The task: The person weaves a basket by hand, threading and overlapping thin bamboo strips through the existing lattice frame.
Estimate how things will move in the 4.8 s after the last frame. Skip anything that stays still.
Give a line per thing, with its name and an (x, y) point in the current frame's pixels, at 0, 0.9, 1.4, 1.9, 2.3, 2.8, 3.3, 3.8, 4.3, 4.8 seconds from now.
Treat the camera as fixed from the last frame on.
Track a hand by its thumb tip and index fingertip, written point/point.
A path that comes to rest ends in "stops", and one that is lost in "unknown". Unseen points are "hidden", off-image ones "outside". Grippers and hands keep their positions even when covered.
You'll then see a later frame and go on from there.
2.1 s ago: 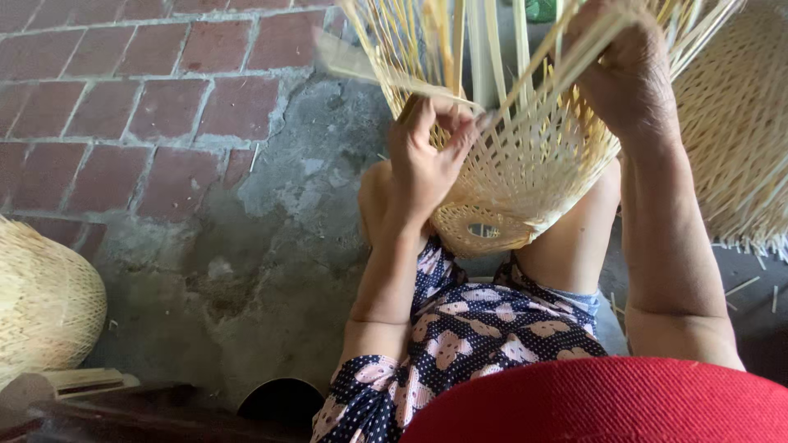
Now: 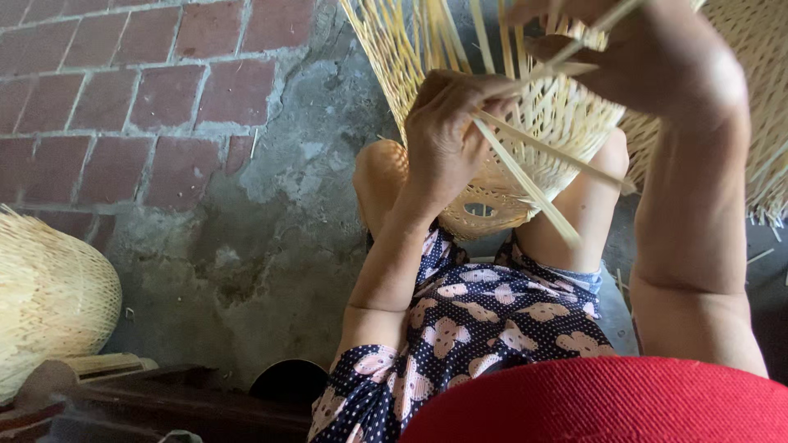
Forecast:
partly woven bamboo basket: (517, 121) (509, 118) (515, 118) (517, 116) (524, 113) (532, 110) (530, 104) (528, 107) (504, 107) (484, 111)
left hand: (513, 97)/(506, 92) (513, 94)/(493, 79) (509, 97)/(501, 74) (506, 95)/(495, 75) (528, 63)/(528, 41) (573, 23)/outside (551, 29)/outside (548, 27)/outside (507, 41)/outside (496, 78)/(480, 44)

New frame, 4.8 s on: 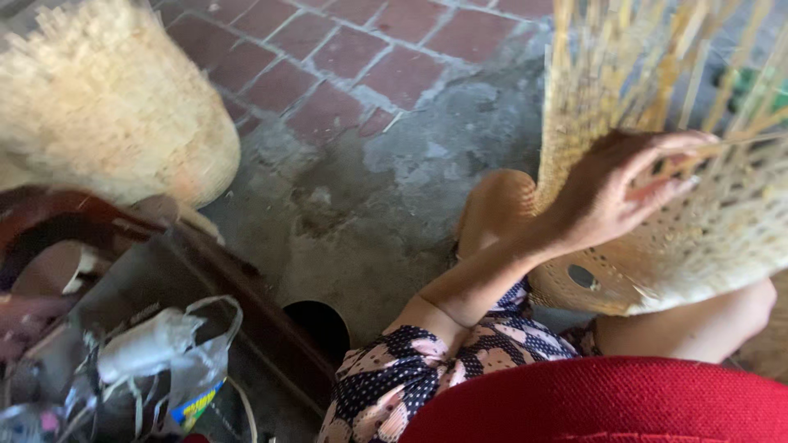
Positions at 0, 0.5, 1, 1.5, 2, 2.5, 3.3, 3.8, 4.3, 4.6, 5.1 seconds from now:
partly woven bamboo basket: (659, 203) (674, 223) (693, 213) (682, 213) (683, 206) (644, 209) (619, 176) (666, 221) (694, 229) (705, 228) (695, 229)
left hand: (686, 184)/(696, 148) (714, 204)/(731, 174) (677, 201)/(689, 185) (677, 208)/(686, 200) (675, 182)/(678, 156) (690, 170)/(692, 141) (730, 206)/(743, 171) (726, 238)/(756, 210) (695, 226)/(703, 203) (698, 219)/(711, 195) (684, 223)/(710, 215)
right hand: (590, 143)/(590, 128) (642, 169)/(648, 149) (775, 176)/outside (717, 165)/(749, 155) (779, 168)/(786, 156) (585, 183)/(592, 171) (493, 202)/(499, 176) (695, 187)/(715, 154) outside outside (744, 178)/(763, 173)

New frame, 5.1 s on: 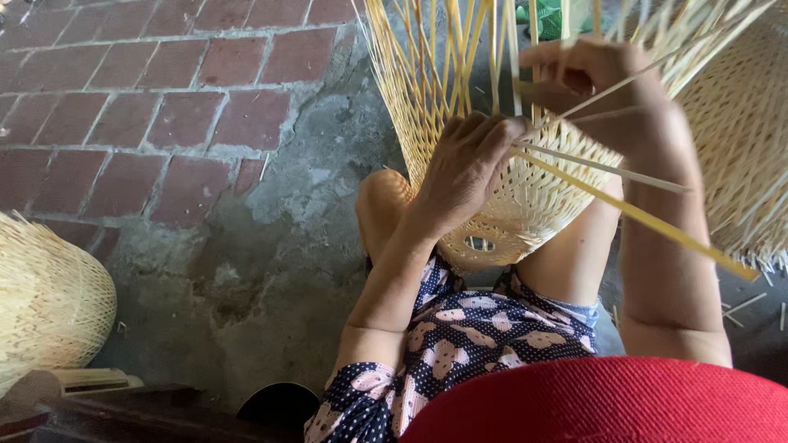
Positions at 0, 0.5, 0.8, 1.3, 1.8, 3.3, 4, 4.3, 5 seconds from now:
left hand: (513, 147)/(523, 133) (511, 142)/(508, 117) (507, 140)/(506, 131) (510, 139)/(505, 130) (503, 135)/(510, 119) (509, 122)/(495, 119) (462, 81)/(453, 78) (480, 119)/(466, 112) (515, 117)/(496, 92)
right hand: (528, 91)/(539, 80) (558, 81)/(571, 64) (532, 68)/(549, 55) (522, 112)/(536, 89) (543, 75)/(547, 51) (542, 109)/(552, 95) (550, 81)/(567, 76) (561, 77)/(562, 70) (545, 88)/(563, 91)

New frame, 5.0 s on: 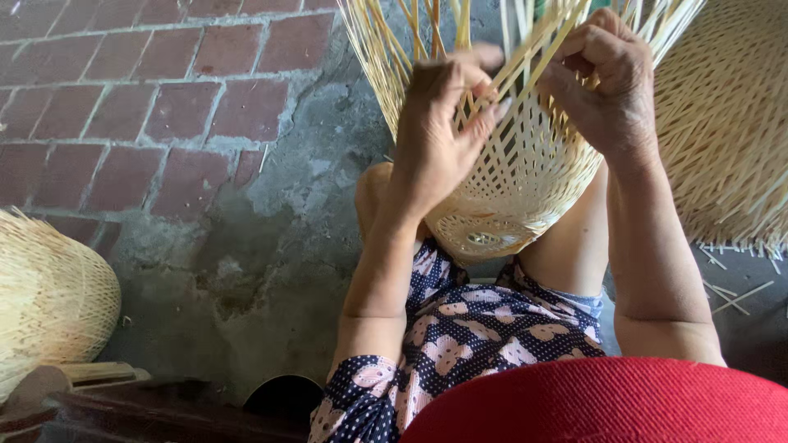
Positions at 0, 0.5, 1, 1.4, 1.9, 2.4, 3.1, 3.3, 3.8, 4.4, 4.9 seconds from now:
left hand: (510, 101)/(490, 76) (513, 134)/(503, 125) (515, 127)/(504, 116) (516, 129)/(503, 116) (508, 114)/(500, 102) (505, 111)/(504, 87) (510, 112)/(514, 89) (511, 111)/(511, 87) (513, 97)/(499, 73) (498, 93)/(489, 72) (495, 107)/(492, 76)
right hand: (543, 69)/(561, 73) (545, 67)/(562, 43) (523, 80)/(541, 67) (524, 82)/(548, 66) (538, 107)/(543, 77) (592, 134)/(597, 117) (567, 124)/(571, 105) (561, 122)/(564, 97) (556, 129)/(584, 87) (514, 181)/(545, 125) (531, 159)/(562, 104)

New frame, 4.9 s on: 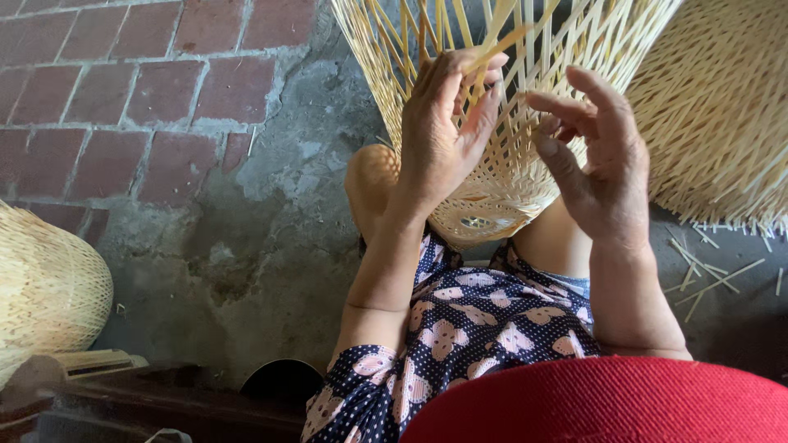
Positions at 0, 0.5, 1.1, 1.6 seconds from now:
partly woven bamboo basket: (505, 123) (506, 121) (487, 126) (479, 120)
left hand: (497, 89)/(495, 54) (500, 89)/(500, 51) (545, 102)/(542, 70) (490, 87)/(511, 69)
right hand: (535, 144)/(570, 85) (534, 148)/(570, 84) (451, 100)/(452, 46) unknown

